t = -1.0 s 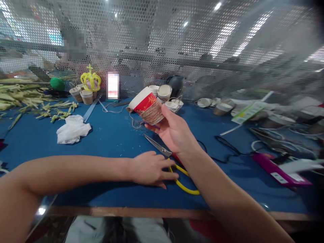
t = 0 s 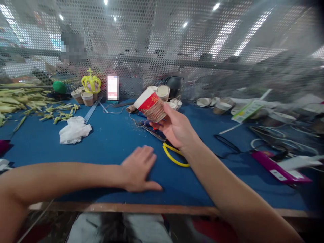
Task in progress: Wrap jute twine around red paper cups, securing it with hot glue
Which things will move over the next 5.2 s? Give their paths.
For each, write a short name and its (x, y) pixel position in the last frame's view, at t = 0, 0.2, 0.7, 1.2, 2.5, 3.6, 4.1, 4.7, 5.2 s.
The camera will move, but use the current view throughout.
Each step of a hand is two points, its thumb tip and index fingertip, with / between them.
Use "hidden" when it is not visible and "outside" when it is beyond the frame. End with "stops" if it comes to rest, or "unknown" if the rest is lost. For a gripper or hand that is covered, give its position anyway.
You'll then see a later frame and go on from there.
red paper cup wrapped in twine: (151, 105) (155, 105) (151, 108) (149, 114) (125, 144) (122, 141) stops
blue hot glue gun: (148, 124) (148, 124) (148, 124) hidden (159, 115) (148, 136) (148, 138) stops
left hand: (162, 193)/(156, 158) outside/(232, 213) (179, 232)/(178, 179) outside/(202, 223) (124, 137)/(129, 140) (125, 148)/(126, 146) stops
right hand: (164, 103)/(156, 103) (169, 101)/(159, 103) (164, 105)/(156, 105) (163, 111)/(154, 111) (161, 124)/(162, 120) (145, 144)/(145, 146) (146, 145)/(146, 149) stops

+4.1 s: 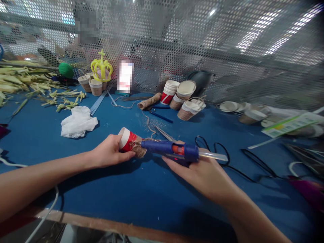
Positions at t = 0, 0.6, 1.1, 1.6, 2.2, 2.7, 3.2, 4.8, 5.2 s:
blue hot glue gun: (173, 151) (174, 153) (174, 153) (175, 149) (176, 147) (175, 150) (175, 143) hidden (175, 148)
right hand: (165, 156)/(164, 160) (164, 158)/(168, 162) (165, 157)/(167, 163) (169, 155)/(164, 155) (166, 153)/(169, 158) (166, 155)/(165, 158) (166, 150)/(176, 163) unknown

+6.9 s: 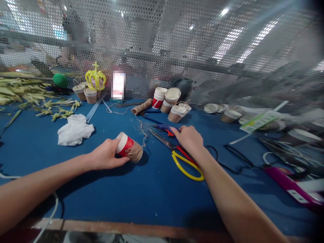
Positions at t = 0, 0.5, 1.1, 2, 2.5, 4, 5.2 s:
red paper cup wrapped in twine: (129, 148) (131, 149) (133, 158) (135, 162) (136, 163) (133, 157) (134, 159)
jute twine strand: (144, 135) (144, 135) (140, 147) (144, 137) (144, 136) (137, 139) (141, 139)
left hand: (128, 158)/(128, 152) (132, 160)/(131, 149) (133, 170)/(132, 162) (134, 175)/(133, 168) (133, 176)/(130, 172) (135, 168)/(134, 161) (135, 170)/(134, 166)
right hand: (172, 128)/(174, 134) (145, 139)/(134, 138) (140, 143)/(142, 147) (140, 146)/(142, 151) (140, 146)/(141, 151) (139, 147)/(135, 143) (139, 149)/(142, 152)

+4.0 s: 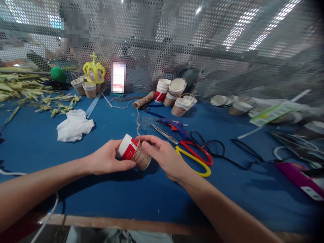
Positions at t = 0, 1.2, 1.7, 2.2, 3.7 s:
right hand: (141, 143)/(136, 139) (140, 145)/(144, 148) (139, 146)/(141, 150) (140, 144)/(141, 149) (175, 126)/(177, 127)

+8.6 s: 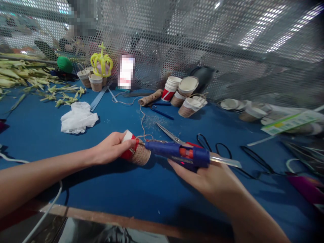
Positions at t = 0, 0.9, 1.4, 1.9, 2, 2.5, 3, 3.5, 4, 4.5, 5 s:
blue hot glue gun: (180, 155) (180, 159) (174, 167) (178, 164) (174, 168) (181, 158) (173, 169) (181, 157) (179, 153) (175, 166) (176, 168)
left hand: (138, 140)/(136, 153) (139, 141)/(138, 154) (139, 141)/(145, 150) (139, 142)/(143, 150) (139, 141)/(144, 150) (139, 141)/(139, 153) (139, 140)/(144, 150) (138, 142)/(138, 153) (138, 142)/(136, 154) (138, 141)/(143, 150) (139, 141)/(143, 150)
right hand: (180, 160)/(165, 161) (173, 158)/(169, 166) (172, 169)/(168, 174) (174, 165)/(173, 171) (170, 170)/(170, 173) (175, 160)/(170, 166) (171, 171)/(172, 176) (174, 159)/(174, 165) (174, 159)/(167, 163) (172, 167)/(171, 174) (173, 167)/(174, 174)

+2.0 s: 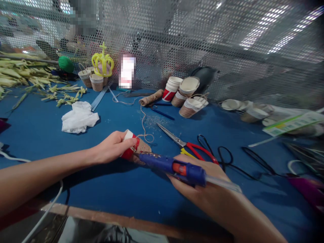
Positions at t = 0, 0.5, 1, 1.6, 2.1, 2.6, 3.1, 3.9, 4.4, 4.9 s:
red paper cup wrapped in twine: (136, 148) (136, 150) (136, 148) (137, 150) (136, 150) (136, 149) (136, 148) (135, 149) (136, 150) (139, 154)
blue hot glue gun: (175, 168) (181, 159) (174, 169) (182, 157) (180, 154) (175, 167) (177, 168) (205, 120) (178, 123) (184, 130)
left hand: (140, 141)/(145, 150) (139, 141)/(139, 153) (140, 140)/(145, 150) (139, 142)/(138, 153) (138, 142)/(136, 154) (139, 141)/(144, 150) (140, 141)/(144, 150) (138, 141)/(134, 153) (138, 143)/(136, 155) (139, 149)/(130, 161)
right hand: (170, 170)/(171, 173) (176, 161)/(171, 166) (172, 172)/(172, 177) (175, 159)/(175, 166) (175, 160)/(168, 163) (173, 167)/(172, 174) (174, 168)/(174, 174) (193, 125)/(195, 130) (179, 124)/(185, 132) (148, 134)/(140, 139)

